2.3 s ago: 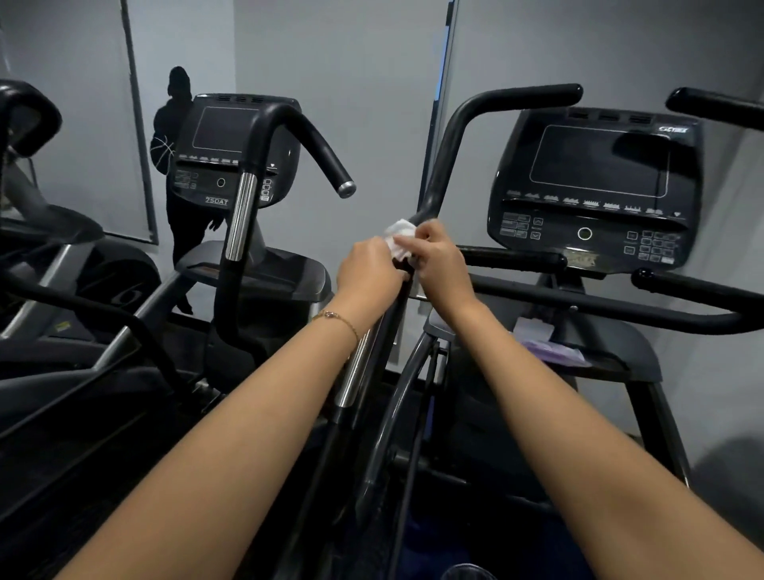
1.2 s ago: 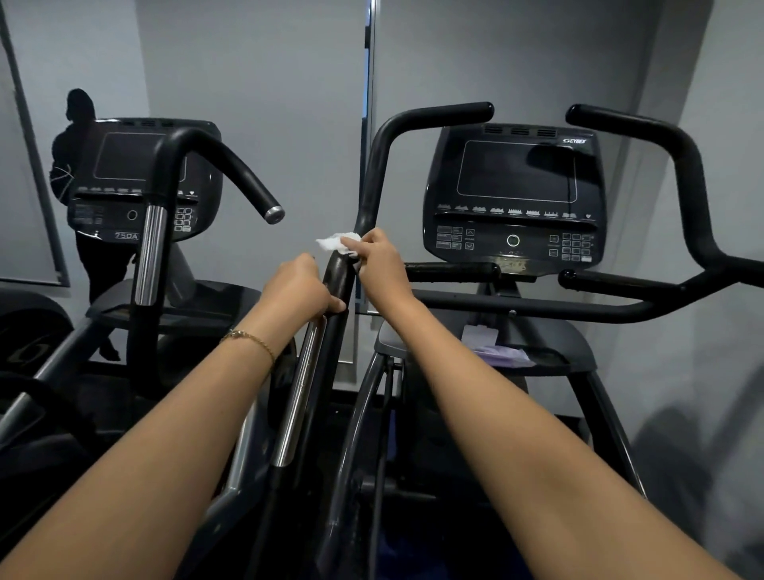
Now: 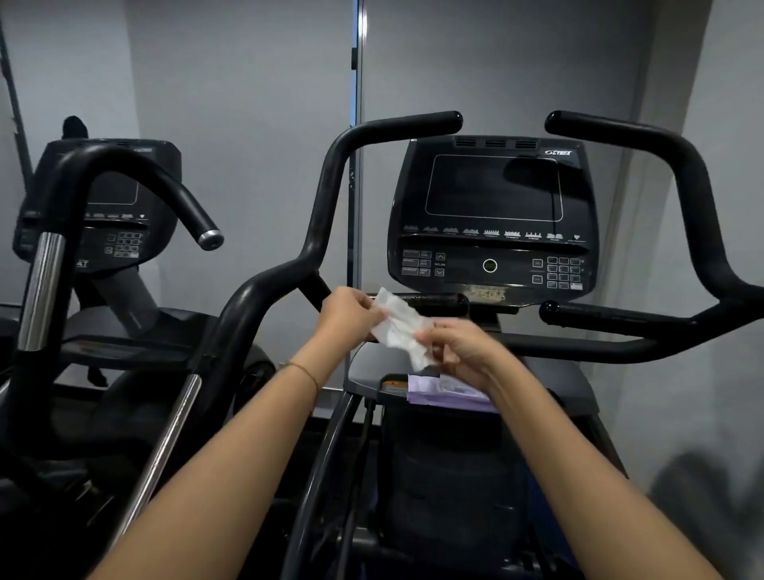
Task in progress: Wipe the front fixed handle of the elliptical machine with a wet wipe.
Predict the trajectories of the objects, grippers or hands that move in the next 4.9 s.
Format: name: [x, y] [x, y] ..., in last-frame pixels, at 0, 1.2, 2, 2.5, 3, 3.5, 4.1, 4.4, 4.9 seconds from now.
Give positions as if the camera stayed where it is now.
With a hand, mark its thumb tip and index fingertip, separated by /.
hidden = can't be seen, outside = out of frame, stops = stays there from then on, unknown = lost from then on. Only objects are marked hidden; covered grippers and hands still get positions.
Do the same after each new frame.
white wet wipe: [403, 326] [422, 297] [433, 291] [414, 299] [400, 295] [355, 297] [347, 292] [341, 291] [342, 270]
left hand: [383, 310]/[380, 318] [303, 264]/[302, 263] [302, 262]/[302, 263] [302, 263]/[302, 266] [301, 267]/[300, 266] [297, 264]/[301, 267] [293, 261]/[295, 260] stops
right hand: [414, 342]/[410, 336] [433, 296]/[425, 289] [447, 289]/[432, 286] [425, 296]/[418, 295] [418, 286]/[410, 285] [367, 294]/[361, 295] [348, 285]/[350, 288] [338, 286]/[343, 286] [339, 266]/[338, 268]

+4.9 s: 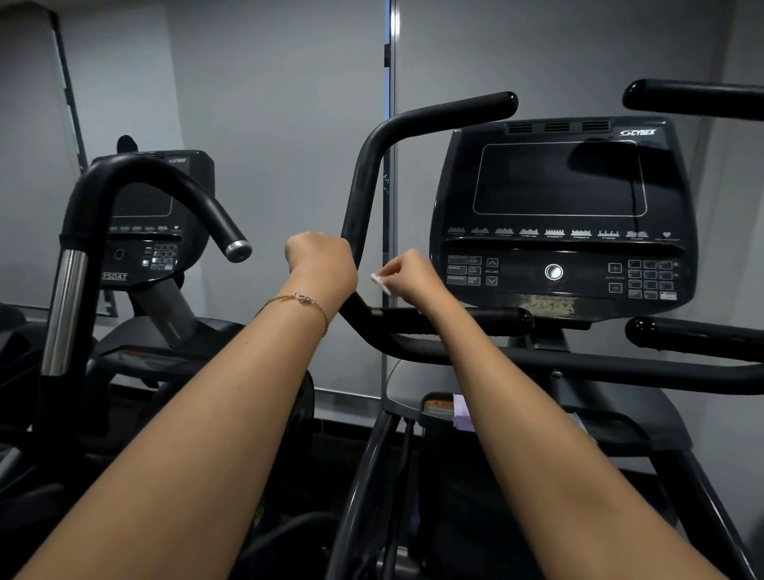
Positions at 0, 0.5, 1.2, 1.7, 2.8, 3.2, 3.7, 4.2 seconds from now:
white wet wipe: [380, 282] [376, 304] [426, 311] [463, 312] [483, 349] [475, 351] [448, 346] [418, 346]
left hand: [326, 271]/[327, 272] [323, 273]/[332, 279] [331, 284]/[334, 280] stops
right hand: [376, 278]/[374, 280] [373, 303]/[380, 305] [431, 298]/[435, 300] [479, 323]/[471, 322] [479, 348]/[484, 343] [473, 350]/[474, 346] [444, 344]/[447, 341] [415, 348]/[415, 344]

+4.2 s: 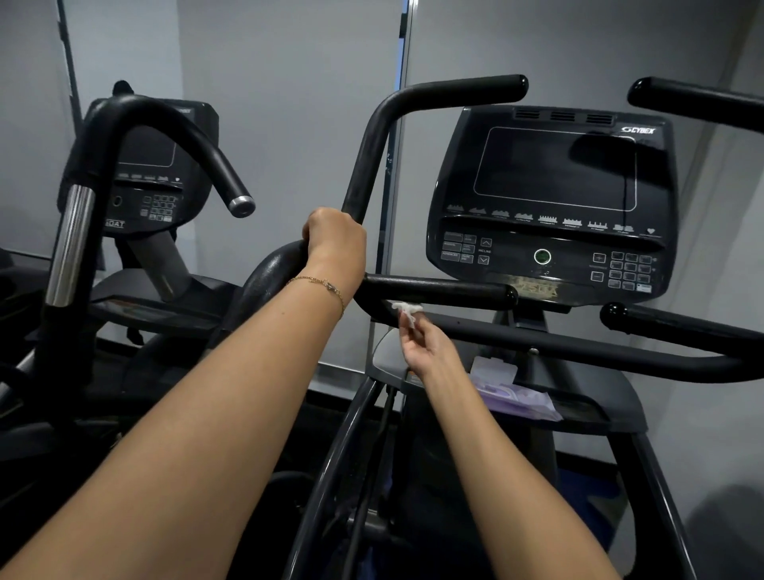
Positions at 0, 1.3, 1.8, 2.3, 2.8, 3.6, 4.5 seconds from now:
white wet wipe: [407, 311] [404, 282] [422, 284] [469, 288] [475, 283] [421, 310] [394, 277]
left hand: [337, 243]/[335, 237] [336, 241]/[337, 236] [338, 245]/[337, 239] [338, 240]/[339, 234] [336, 241]/[337, 236] [333, 246]/[331, 231] [321, 234]/[311, 227]
right hand: [404, 313]/[405, 309] [423, 295]/[410, 275] [436, 296]/[425, 272] [466, 292]/[467, 290] [488, 288]/[484, 276] [409, 313]/[418, 306] [390, 291]/[386, 265]

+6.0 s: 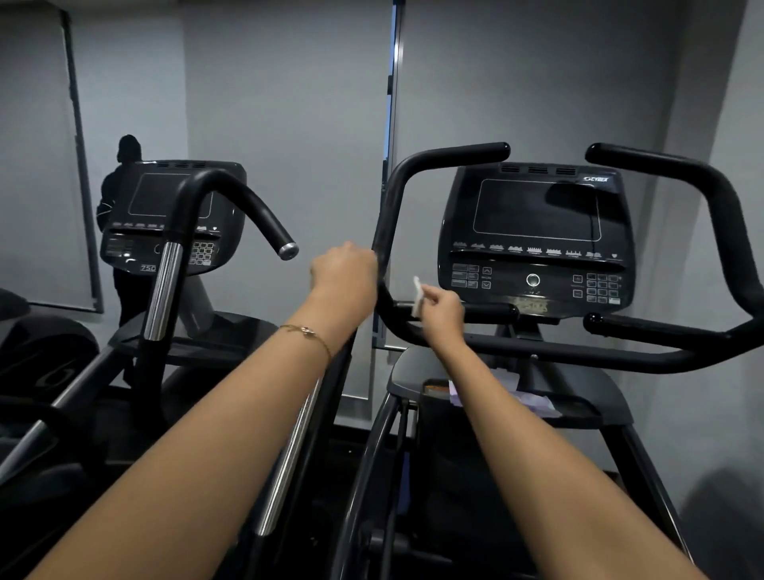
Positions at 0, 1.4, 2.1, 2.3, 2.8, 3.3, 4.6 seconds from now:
white wet wipe: [419, 297] [449, 298] [495, 300] [495, 300] [554, 332] [594, 328] [616, 313]
left hand: [355, 279]/[358, 269] [377, 282]/[373, 265] [382, 283]/[376, 268] [386, 285]/[378, 267] [537, 308]/[533, 303] [580, 320]/[579, 320] [599, 323]/[593, 311]
right hand: [421, 292]/[415, 288] [461, 309]/[453, 303] [511, 308]/[499, 300] [513, 311]/[498, 301] [561, 336]/[555, 327] [605, 328]/[604, 329] [630, 317]/[618, 308]

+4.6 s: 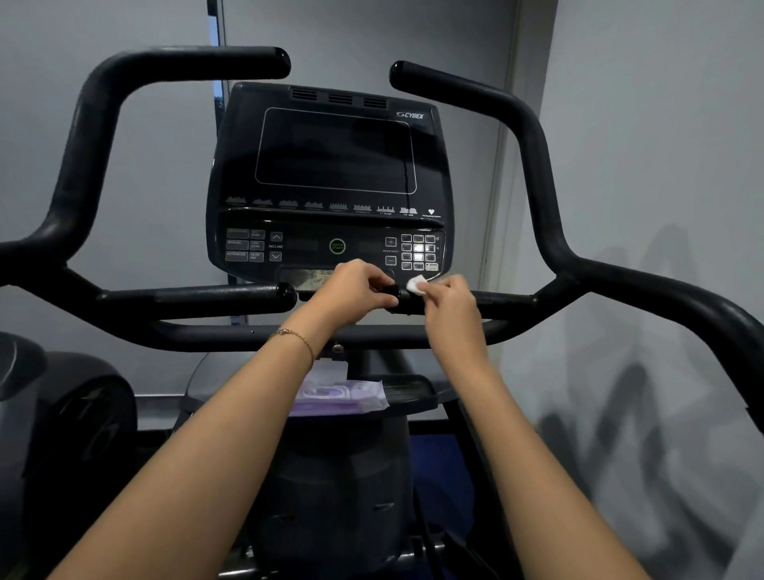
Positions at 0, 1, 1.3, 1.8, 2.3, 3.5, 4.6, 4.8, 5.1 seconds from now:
white wet wipe: [417, 285] [421, 285] [431, 285] [453, 287] [435, 284] [509, 299] [514, 295] [482, 287] [486, 287]
right hand: [429, 288]/[421, 277] [430, 287]/[428, 290] [437, 294]/[428, 285] [467, 290]/[458, 278] [444, 287]/[439, 283] [519, 289]/[509, 270] [524, 299]/[511, 287] [497, 298]/[488, 282] [498, 303]/[486, 285]

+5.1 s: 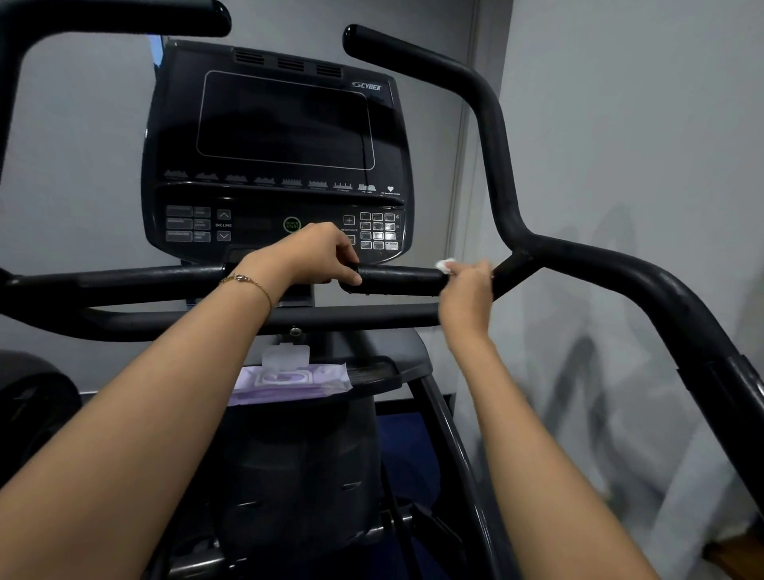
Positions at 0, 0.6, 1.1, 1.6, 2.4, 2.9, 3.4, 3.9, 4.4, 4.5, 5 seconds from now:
white wet wipe: [445, 265] [480, 269] [412, 263] [374, 262] [454, 327] [453, 307] [438, 309] [410, 311] [382, 309] [388, 315] [364, 309]
right hand: [457, 280]/[446, 263] [489, 280]/[485, 268] [422, 262]/[419, 264] [380, 258]/[381, 269] [452, 332]/[452, 320] [452, 308]/[455, 300] [438, 311]/[442, 303] [409, 311]/[414, 304] [382, 309]/[385, 303] [380, 314]/[385, 308] [359, 305]/[364, 299]

